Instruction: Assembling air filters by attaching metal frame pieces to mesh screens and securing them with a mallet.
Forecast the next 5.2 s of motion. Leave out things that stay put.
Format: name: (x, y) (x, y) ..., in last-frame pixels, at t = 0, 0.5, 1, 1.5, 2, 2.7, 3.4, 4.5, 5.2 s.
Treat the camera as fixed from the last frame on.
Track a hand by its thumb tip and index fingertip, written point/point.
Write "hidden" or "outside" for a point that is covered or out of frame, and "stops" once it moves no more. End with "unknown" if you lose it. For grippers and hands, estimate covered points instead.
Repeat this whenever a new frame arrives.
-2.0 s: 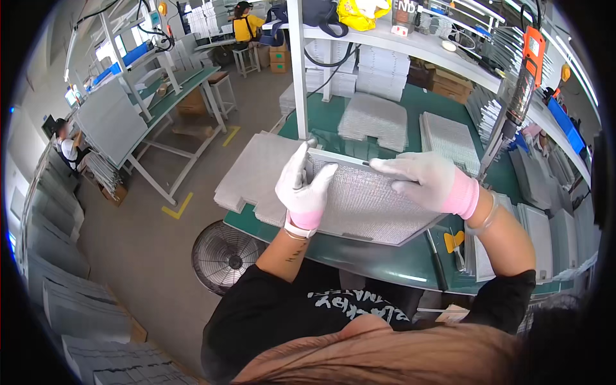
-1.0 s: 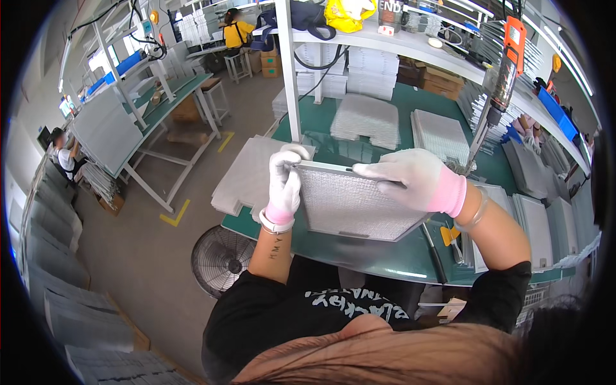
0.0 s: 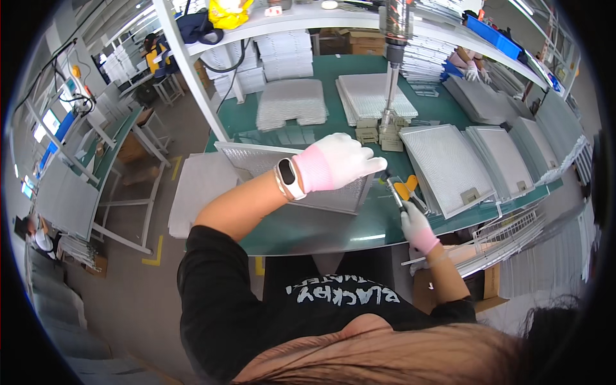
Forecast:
framed metal mesh filter: (300, 179) (295, 173) (293, 173) (293, 174) (297, 170) (298, 170) (293, 172) (291, 169) (365, 181)
mallet with black grip and yellow-green tip: (398, 197) (476, 151) (395, 195) (473, 135) (433, 171) (491, 164) (402, 189) (384, 201) (384, 201)
left hand: (367, 171)/(376, 164) (376, 169)/(368, 138) (365, 170)/(363, 150) (378, 164)/(365, 153) (378, 171)/(367, 149) (369, 162)/(368, 140) (368, 162)/(365, 144) (366, 169)/(354, 174) (237, 136)/(262, 127)
right hand: (401, 215)/(403, 203) (474, 180)/(482, 138) (402, 223)/(410, 193) (480, 171)/(485, 126) (439, 198)/(436, 162) (480, 191)/(500, 157) (404, 220)/(407, 191) (404, 22)/outside (427, 188)/(432, 177)

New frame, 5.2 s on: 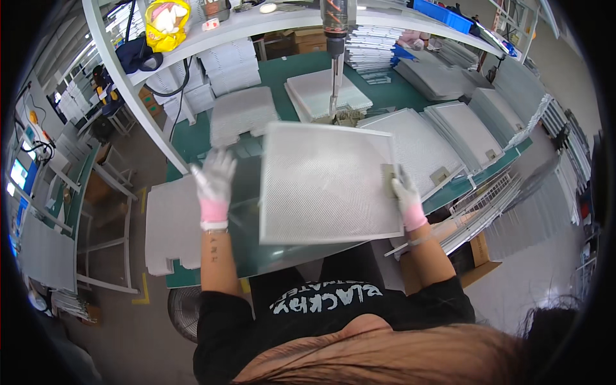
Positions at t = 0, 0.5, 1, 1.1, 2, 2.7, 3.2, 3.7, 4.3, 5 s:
framed metal mesh filter: (330, 183) (413, 148) stops
notched fine mesh sheet: (173, 223) (179, 221) (180, 221) (180, 220) (261, 202) (264, 200) (264, 200) hidden hidden hidden
notched expanded metal mesh sheet: (244, 114) (244, 114) (244, 114) (244, 114) (244, 114) (236, 112) (256, 176) (269, 197) (269, 196) (274, 198)
left hand: (193, 162)/(216, 147) (208, 249)/(183, 245) (204, 251)/(178, 245) (192, 248)/(170, 241) (242, 145)/(227, 140) (201, 105)/(196, 100) (222, 222)/(216, 209) (258, 233)/(232, 219) (257, 233)/(234, 217) (246, 249)/(226, 229)
right hand: (394, 179)/(398, 166) (446, 173)/(453, 167) (464, 182)/(464, 172) (456, 185)/(457, 173) (311, 206)/(301, 193) (308, 204)/(297, 192) (328, 184)/(319, 176) (319, 210)/(325, 180) (318, 203)/(318, 189) (315, 104)/(330, 100)

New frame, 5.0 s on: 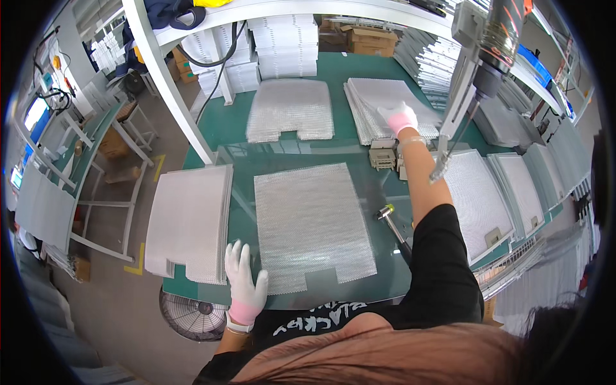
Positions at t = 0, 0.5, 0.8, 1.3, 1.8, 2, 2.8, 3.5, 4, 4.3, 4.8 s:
shiny notched expanded metal mesh sheet: (390, 106) (398, 99) (408, 113) (384, 113) (309, 200) (317, 215) (317, 220) (314, 247) stops
small grey-green plastic latch: hidden hidden hidden hidden hidden hidden hidden hidden (363, 288) (333, 319) (327, 308)
left hand: (266, 273)/(248, 247) (277, 285)/(263, 257) (281, 293)/(272, 267) (294, 294)/(291, 267) (267, 270)/(256, 246) (291, 267)/(268, 238) (291, 263)/(271, 237) (282, 296)/(269, 272) (248, 314)/(254, 316) (289, 308)/(299, 310) (307, 304)/(314, 304)
right hand: (380, 117)/(395, 117) (397, 122)/(415, 116) (397, 131)/(413, 128) (426, 140)/(448, 129) (378, 262)/(401, 225) (371, 260)/(388, 224) (365, 253)/(373, 233) (400, 182)/(410, 174) (364, 301)/(363, 296) (333, 328)/(326, 324) (325, 311)/(328, 315)

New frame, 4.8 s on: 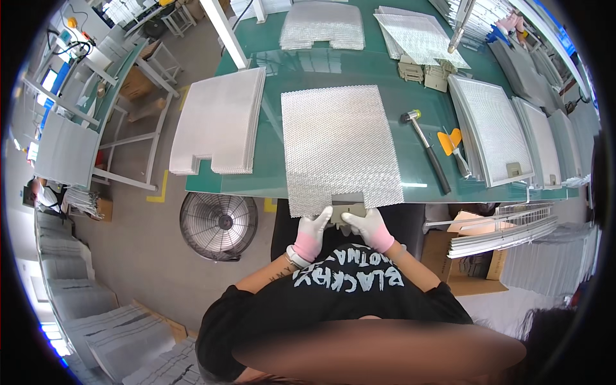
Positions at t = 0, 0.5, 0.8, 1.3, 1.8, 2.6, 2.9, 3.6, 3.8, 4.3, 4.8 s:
shiny notched expanded metal mesh sheet: (340, 147) (340, 147) (340, 147) (349, 152) (351, 168) (355, 136) (357, 119) (363, 122) (363, 122) (361, 136) (347, 113)
small grey-green plastic latch: (347, 215) (343, 216) (345, 214) (372, 216) (378, 223) (365, 184) (364, 180) (361, 163) (361, 163) (347, 180) (334, 151)
bendable aluminium frame strip: hidden hidden hidden hidden hidden (484, 217) (484, 222) (403, 274) (404, 276) (394, 240) (395, 229)
left hand: (328, 207)/(334, 210) (332, 209)/(339, 216) (331, 211)/(342, 212) (366, 196)/(380, 169) (373, 212)/(385, 193) (362, 194)/(370, 165) (369, 181)/(379, 163) (184, 189)/(227, 197) (260, 174)/(295, 184) (348, 209)/(359, 207) (373, 147)/(381, 146)
right hand: (345, 215)/(348, 221) (363, 203)/(358, 209) (362, 206)/(357, 211) (379, 211)/(367, 210) (385, 207)/(381, 206) (440, 214)/(437, 215) (432, 217)/(434, 219) (543, 235)/(540, 237) (533, 164)/(526, 169) (397, 169)/(390, 163) (400, 201)/(408, 177)

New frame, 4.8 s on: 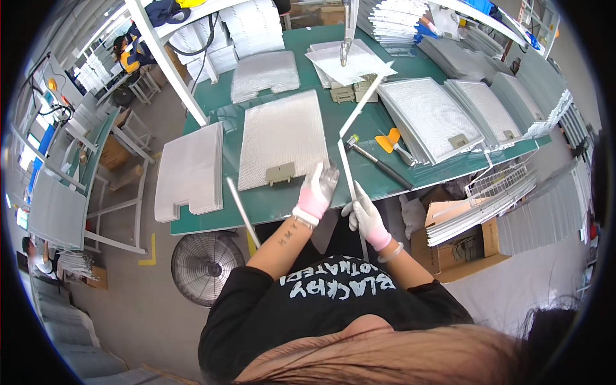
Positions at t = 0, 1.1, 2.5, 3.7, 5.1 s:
shiny notched expanded metal mesh sheet: (283, 140) (288, 148) (230, 54) (276, 135) (286, 132)
small grey-green plastic latch: (280, 173) (295, 182) (254, 159) (283, 178) (291, 171)
bendable aluminium frame strip: (360, 231) (369, 224) (349, 187) (347, 164) (358, 154)
left hand: (320, 166)/(328, 164) (252, 185)/(245, 173) (191, 166)/(188, 146) (223, 159)/(220, 152) (237, 164)/(230, 146)
right hand: (356, 204)/(358, 183) (338, 161)/(338, 160) (331, 121)/(334, 129) (347, 124)/(344, 115) (375, 92)/(374, 88)

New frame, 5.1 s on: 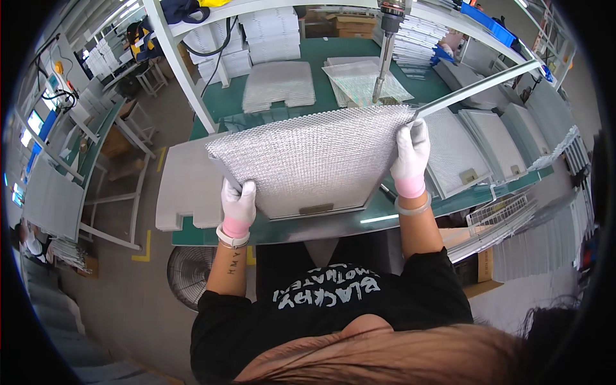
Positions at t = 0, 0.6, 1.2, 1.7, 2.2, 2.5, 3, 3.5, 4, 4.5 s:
shiny notched expanded metal mesh sheet: (313, 166) (314, 168) (318, 172) (314, 170) (311, 172) (309, 174) (333, 258) (330, 257) (323, 241) (308, 170)
small grey-green plastic latch: (316, 209) (316, 205) (318, 206) (315, 203) (312, 204) (311, 203) (313, 207) (316, 207) (318, 201) (307, 187)
bendable aluminium frame strip: (377, 188) (379, 180) (384, 181) (379, 178) (371, 179) (374, 180) (379, 206) (381, 209) (376, 198) (364, 168)
left hand: (250, 183)/(244, 163) (250, 192)/(246, 175) (250, 189)/(245, 170) (250, 187)/(251, 173) (257, 186)/(252, 168) (231, 171)/(227, 152) (285, 240)/(293, 222) (300, 219)/(312, 207) (307, 204)/(317, 206) (242, 178)/(240, 166)
right hand: (401, 126)/(401, 122) (399, 125)/(402, 112) (409, 149)/(398, 139) (386, 137)/(384, 128) (376, 149)/(373, 133) (393, 139)/(387, 130) (425, 251)/(415, 242) (417, 252)/(414, 247) (422, 215)/(409, 219) (389, 133)/(385, 131)

